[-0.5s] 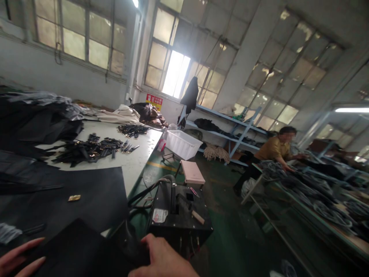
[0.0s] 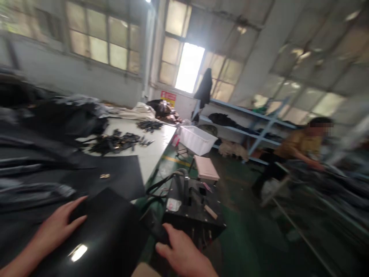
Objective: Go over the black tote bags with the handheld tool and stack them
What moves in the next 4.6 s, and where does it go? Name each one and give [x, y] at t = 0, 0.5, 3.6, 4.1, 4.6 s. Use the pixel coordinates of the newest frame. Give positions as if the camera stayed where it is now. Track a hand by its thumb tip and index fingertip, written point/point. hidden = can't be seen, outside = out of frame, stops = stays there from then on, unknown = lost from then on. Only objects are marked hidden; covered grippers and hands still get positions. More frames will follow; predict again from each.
black handheld tool: [155, 227] [118, 233] hidden hidden [98, 237]
black tote bag with gold clasp: [95, 240] outside hidden hidden hidden
left hand: [89, 207]/[89, 197] outside outside outside [39, 255]/[50, 248]
right hand: [161, 250]/[164, 231] [114, 247]/[123, 231] unknown

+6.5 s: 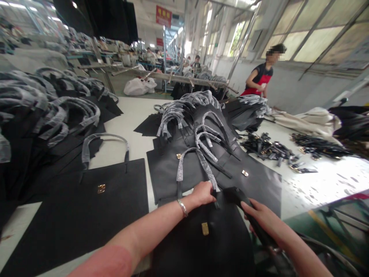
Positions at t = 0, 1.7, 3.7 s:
black handheld tool: [251, 215] [231, 214] [177, 214]
left hand: [215, 201]/[213, 193] [189, 229]/[191, 218] unknown
right hand: [241, 201]/[241, 208] [234, 228]/[236, 214] [173, 244]/[186, 209]

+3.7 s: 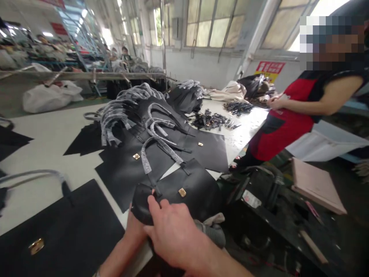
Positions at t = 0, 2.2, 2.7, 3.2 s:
black handheld tool: [144, 205] [235, 190] [240, 196] [233, 196]
right hand: [148, 229]/[152, 196] [234, 206]/[234, 192] [242, 218]/[243, 198] [238, 219]/[236, 199]

